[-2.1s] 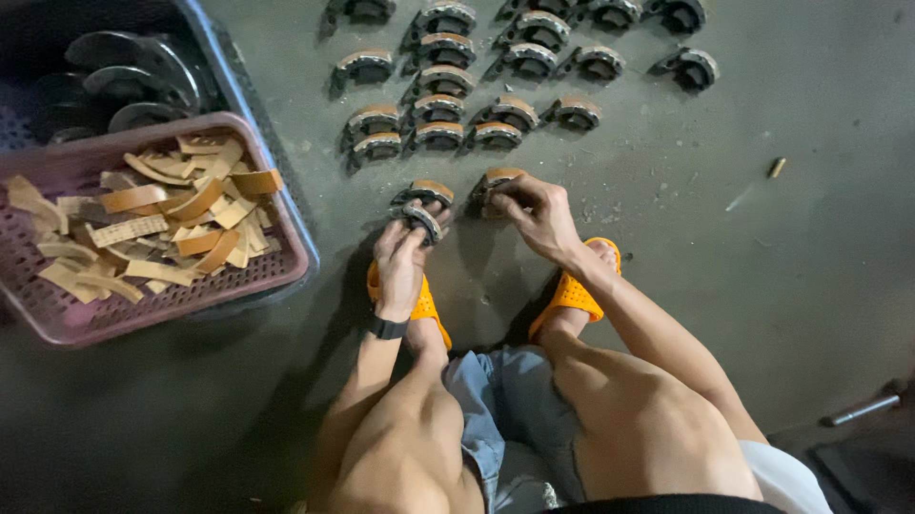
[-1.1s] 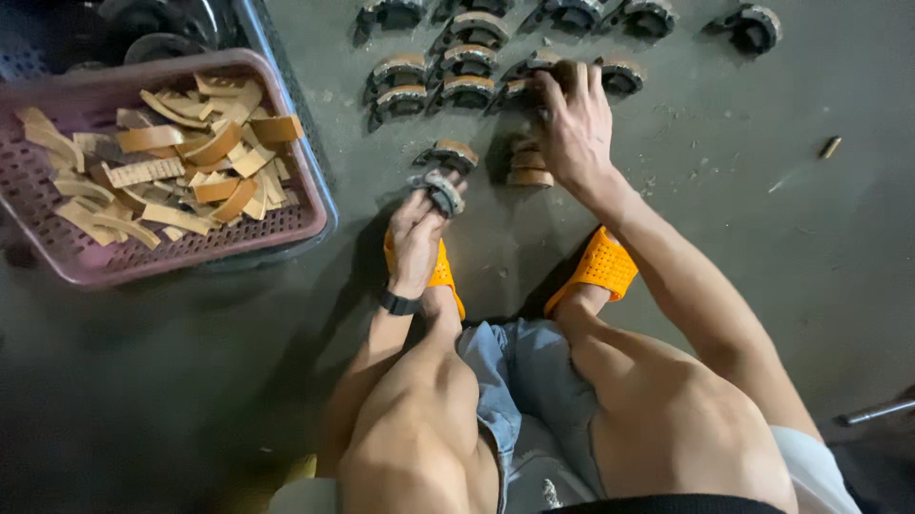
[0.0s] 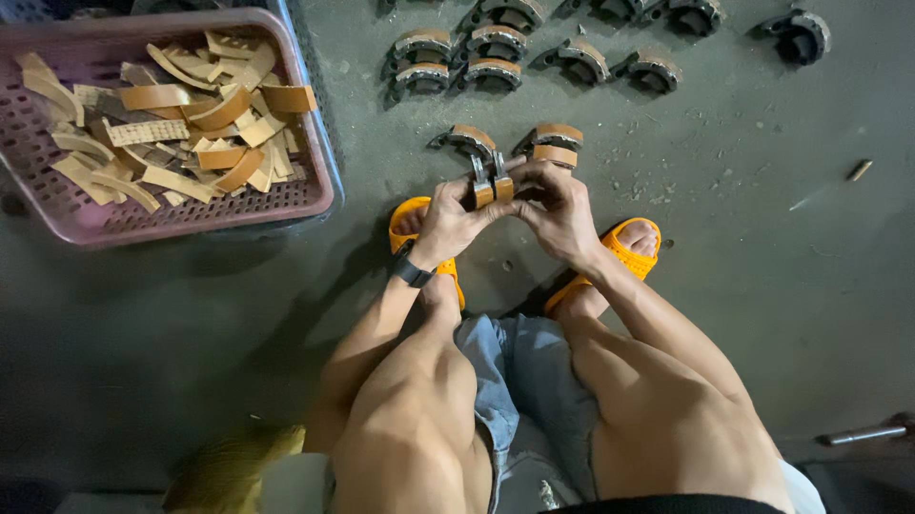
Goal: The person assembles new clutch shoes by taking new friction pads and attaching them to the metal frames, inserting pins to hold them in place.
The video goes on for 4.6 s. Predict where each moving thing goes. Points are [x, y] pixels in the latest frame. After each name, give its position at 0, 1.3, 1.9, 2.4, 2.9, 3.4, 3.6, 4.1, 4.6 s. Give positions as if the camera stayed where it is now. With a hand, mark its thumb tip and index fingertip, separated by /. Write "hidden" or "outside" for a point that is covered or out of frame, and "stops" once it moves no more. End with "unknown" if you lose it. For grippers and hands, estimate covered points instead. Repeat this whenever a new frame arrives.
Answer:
clutch shoe with tan pad: [482, 187] [435, 220] [426, 225] [421, 230] [405, 218] [428, 213] [456, 202] [470, 194] [468, 169]
clutch shoe with tan pad: [502, 183] [455, 216] [446, 221] [440, 228] [423, 217] [446, 212] [475, 203] [490, 191] [487, 163]
left hand: [525, 202]/[523, 186] [471, 236]/[470, 228] [469, 238]/[456, 225] [456, 240]/[444, 231] [443, 230]/[435, 217] [462, 224]/[454, 218] [491, 218]/[487, 208] [509, 207]/[504, 197] [511, 172]/[517, 153]
right hand: [501, 205]/[510, 175] [505, 187]/[499, 179] [469, 157]/[474, 133] [464, 142]/[467, 110] unknown

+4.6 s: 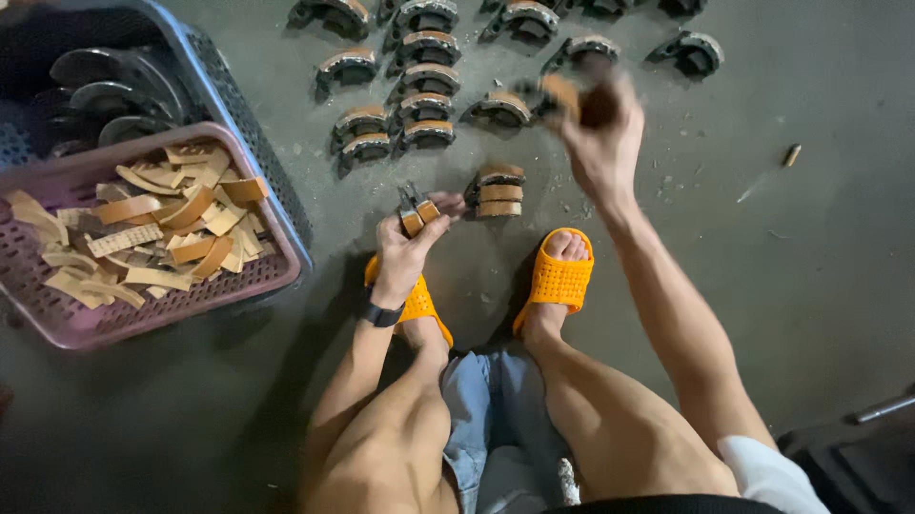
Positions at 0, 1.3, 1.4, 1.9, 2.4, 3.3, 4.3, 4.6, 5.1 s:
clutch shoe with tan pad: [410, 220] [417, 229] [420, 230] [420, 237] [411, 220] [412, 227] [399, 229] [412, 228] [410, 232]
clutch shoe with tan pad: [427, 211] [436, 226] [439, 227] [441, 231] [430, 207] [436, 222] [419, 221] [432, 219] [431, 224]
clutch shoe with tan pad: [503, 109] [503, 109] [503, 109] [503, 109] [472, 193] [489, 127] [496, 104] stops
clutch shoe with tan pad: hidden [475, 204] [486, 199] [498, 65] stops
clutch shoe with tan pad: hidden hidden hidden hidden hidden hidden [564, 105] [524, 171] [508, 151]
left hand: [449, 216]/[452, 198] [447, 234]/[444, 227] [452, 235]/[452, 221] [452, 236]/[465, 213] [438, 219]/[436, 213] [452, 226]/[455, 203] [433, 227]/[441, 207] [446, 225]/[451, 206] [440, 229]/[446, 213]
right hand: [544, 113]/[571, 74] [479, 225]/[481, 191] [478, 224]/[487, 179] [509, 71]/[508, 46] [464, 200]/[464, 185] [497, 142]/[492, 128] [552, 114]/[566, 100] [530, 181]/[540, 168] [518, 156]/[514, 144]

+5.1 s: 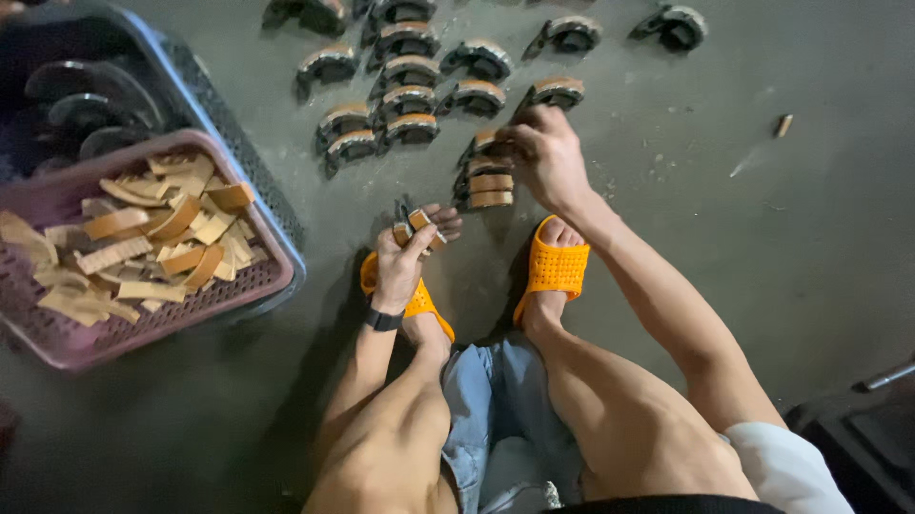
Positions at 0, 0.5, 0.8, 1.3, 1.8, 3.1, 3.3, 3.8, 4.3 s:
clutch shoe with tan pad: [402, 231] [402, 234] [404, 230] [411, 231] [427, 231] [438, 210] [414, 177] outside outside
clutch shoe with tan pad: [422, 221] [420, 225] [424, 223] [430, 222] [446, 219] [451, 202] [422, 169] outside outside
clutch shoe with tan pad: [493, 143] [491, 161] stops
dark clutch shoe: [681, 27] [681, 27] [680, 26] [594, 148] [489, 219] [470, 193] [446, 157] outside hidden
left hand: [431, 226]/[436, 210] [428, 235]/[432, 214] [436, 231]/[443, 211] [443, 230]/[444, 212] [467, 231]/[464, 223] [454, 209]/[464, 217] [393, 187]/[436, 165] [392, 183]/[394, 144] [435, 204]/[438, 179]
right hand: [503, 147]/[499, 135] [539, 152]/[535, 140] [675, 51]/[720, 11] [567, 164]/[601, 146] [495, 234]/[487, 230] [453, 246]/[470, 186] [413, 220]/[437, 143] outside unknown

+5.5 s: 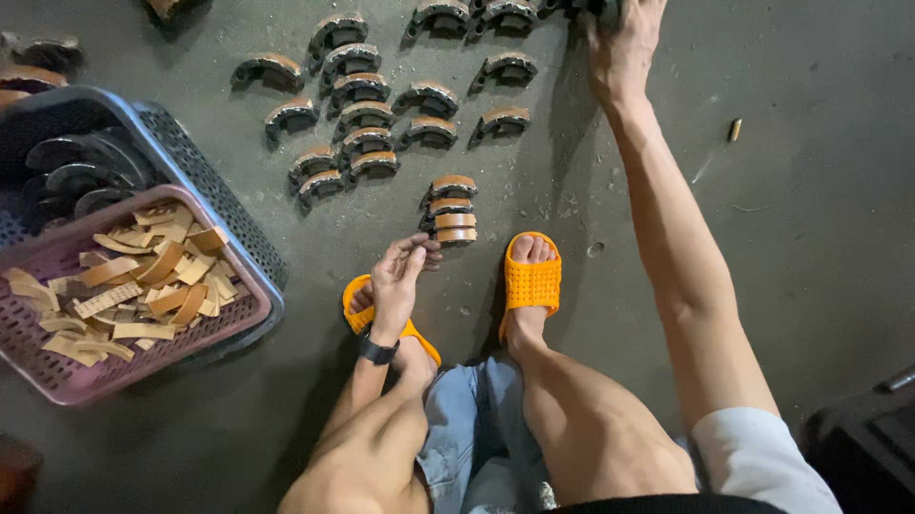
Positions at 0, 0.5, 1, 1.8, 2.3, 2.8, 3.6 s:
clutch shoe with tan pad: [432, 99] [432, 99] [432, 99] [432, 99] [454, 85] hidden hidden
left hand: [421, 253]/[426, 237] [421, 249]/[427, 235] [419, 250]/[426, 236] [400, 254]/[407, 241] [403, 258]/[410, 245] stops

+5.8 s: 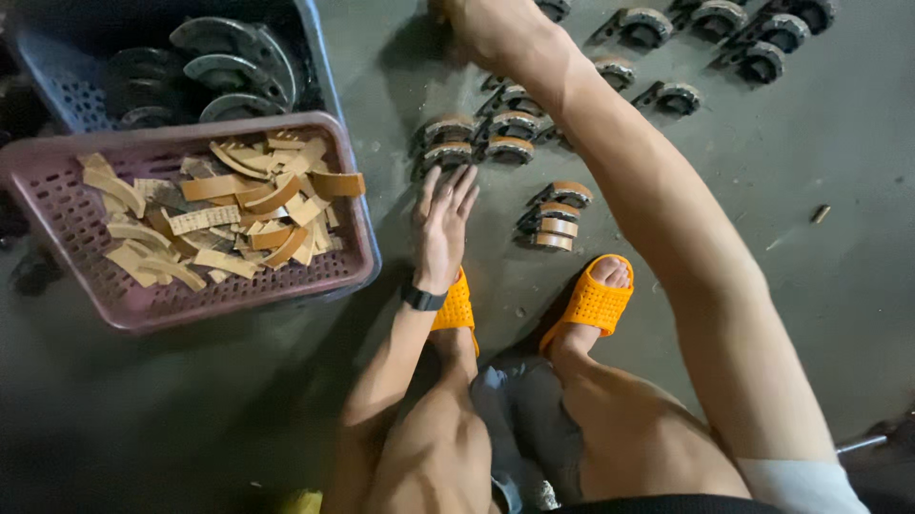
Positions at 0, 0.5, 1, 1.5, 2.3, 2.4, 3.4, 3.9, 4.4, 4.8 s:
clutch shoe with tan pad: [447, 77] [447, 77] [447, 77] [447, 77] [446, 85] [449, 81] [438, 252] [449, 247] [460, 249] [450, 247]
clutch shoe with tan pad: [449, 154] [449, 154] [449, 154] [449, 154] [449, 154] [449, 154] [449, 152] [470, 238] [475, 243] [467, 240]
clutch shoe with tan pad: hidden hidden hidden hidden [464, 257] [463, 263] [420, 268] [431, 261] [444, 262] [433, 256]
left hand: [445, 191]/[439, 164] [459, 206]/[457, 182] [469, 233]/[467, 216] [467, 238]/[469, 221] [460, 241]/[469, 234] [458, 249]/[460, 244] [458, 264]/[451, 248] [468, 255]/[456, 274] [483, 263]/[465, 275] [475, 256]/[453, 271]

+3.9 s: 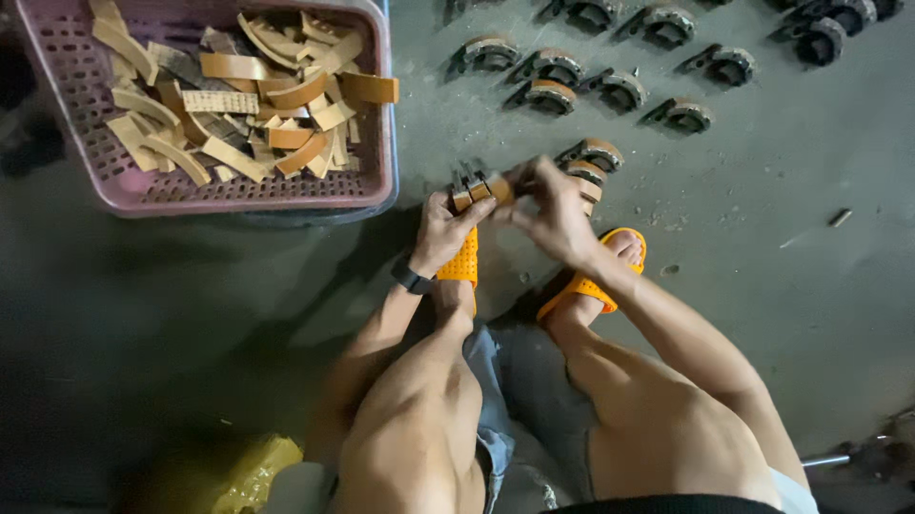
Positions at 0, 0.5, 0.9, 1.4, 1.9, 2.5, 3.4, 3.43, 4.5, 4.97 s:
clutch shoe with tan pad: [688, 116] [688, 116] [688, 116] [688, 116] [688, 116] [688, 116] [694, 115] [685, 121] [578, 176] [577, 179]
clutch shoe with worn pad: [729, 66] [729, 66] [729, 66] [729, 66] [729, 66] [729, 66] [729, 66] [729, 66] [729, 66] [695, 129]
clutch shoe with tan pad: [479, 191] [490, 196] [481, 190] [467, 185] [480, 187] [539, 156] [567, 168] [567, 169] [557, 175] [556, 180]
clutch shoe with tan pad: [499, 187] [506, 194] [497, 189] [484, 182] [495, 185] [553, 160] [581, 168] [581, 169] [572, 175] [571, 179]
clutch shoe with tan pad: [462, 198] [475, 201] [464, 195] [450, 190] [460, 191] [517, 159] [544, 169] [543, 170] [537, 175] [534, 179]
left hand: [500, 198]/[485, 216] [515, 207]/[495, 218] [507, 200]/[482, 213] [490, 197]/[465, 215] [501, 201]/[485, 219] [561, 176]/[561, 155] [584, 183]/[587, 168] [583, 183]/[586, 168] [582, 192]/[566, 185] [580, 196]/[555, 202]
right hand: [495, 208]/[515, 178] [508, 213]/[516, 194] [511, 203]/[508, 192] [508, 83]/[508, 65] [580, 153]/[576, 145] [664, 177]/[663, 168] [698, 138]/[714, 103] [695, 140]/[710, 110] [722, 110]/[755, 79] [698, 114]/[719, 131]

